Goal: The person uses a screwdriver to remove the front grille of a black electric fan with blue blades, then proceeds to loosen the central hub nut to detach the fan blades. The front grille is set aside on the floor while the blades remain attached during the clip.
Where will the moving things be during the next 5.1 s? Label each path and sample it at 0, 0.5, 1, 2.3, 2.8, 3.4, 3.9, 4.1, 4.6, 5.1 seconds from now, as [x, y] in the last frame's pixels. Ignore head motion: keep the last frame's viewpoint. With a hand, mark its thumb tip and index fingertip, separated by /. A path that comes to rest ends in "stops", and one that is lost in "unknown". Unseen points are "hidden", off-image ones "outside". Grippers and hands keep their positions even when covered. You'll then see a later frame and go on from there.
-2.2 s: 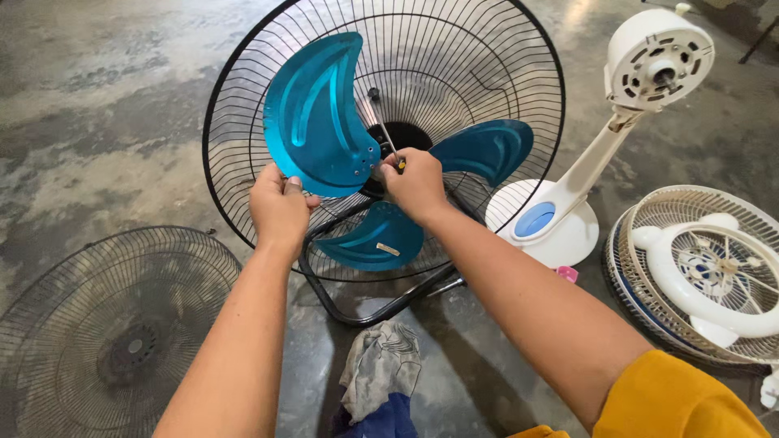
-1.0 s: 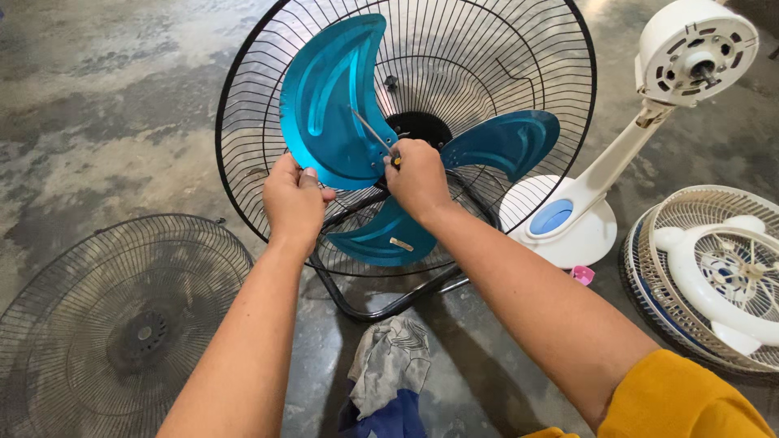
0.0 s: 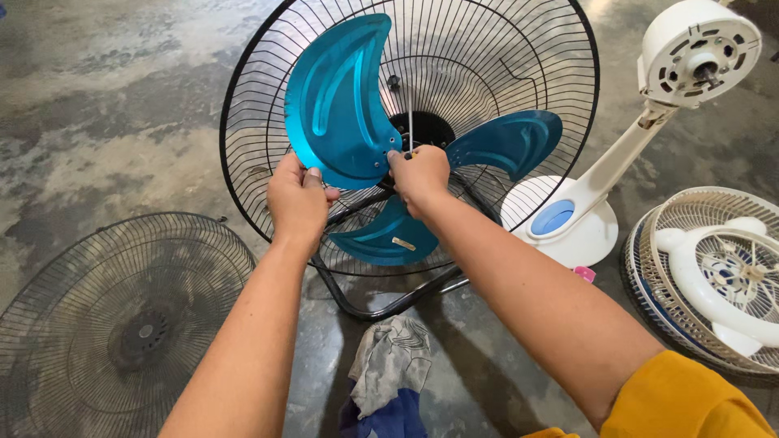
screwdriver with black and yellow handle: [410, 139] [399, 137] [406, 141] [505, 138] [614, 172] [619, 243] [604, 251] [605, 248] [613, 241] [623, 202]
left hand: [315, 171]/[323, 156] [315, 171]/[323, 155] [315, 171]/[323, 159] [424, 168]/[381, 111] [554, 195]/[541, 137] [596, 239]/[601, 196] [592, 245]/[596, 207] [591, 246]/[595, 208] [584, 243]/[593, 205] [552, 221]/[559, 175]
right hand: [390, 155]/[395, 168] [390, 159]/[398, 155] [387, 158]/[399, 166] [491, 149]/[497, 148] [603, 185]/[606, 189] [608, 256]/[611, 259] [597, 264]/[600, 267] [597, 262]/[601, 264] [606, 253]/[609, 255] [608, 209]/[605, 219]

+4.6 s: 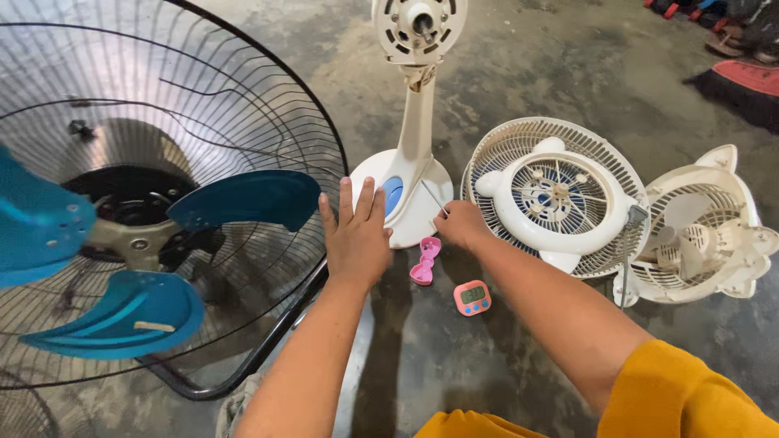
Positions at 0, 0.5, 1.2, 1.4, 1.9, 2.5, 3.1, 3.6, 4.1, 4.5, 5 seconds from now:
screwdriver with black and yellow handle: [439, 206] [420, 172] [235, 170] [175, 218] [119, 281] [108, 276] [99, 272] [110, 267] [70, 273] [116, 269] [110, 276]
left hand: [388, 233]/[380, 192] [335, 230]/[317, 181] [197, 269]/[148, 216] [125, 284]/[41, 238] outside outside outside outside stops
right hand: [437, 221]/[442, 221] [408, 185]/[413, 194] [230, 195]/[228, 190] [189, 249]/[171, 220] [134, 304]/[119, 280] [125, 298]/[121, 264] [130, 293]/[111, 268] [117, 282]/[123, 278] [101, 293]/[112, 284] [119, 279]/[134, 285] [110, 291]/[111, 284]

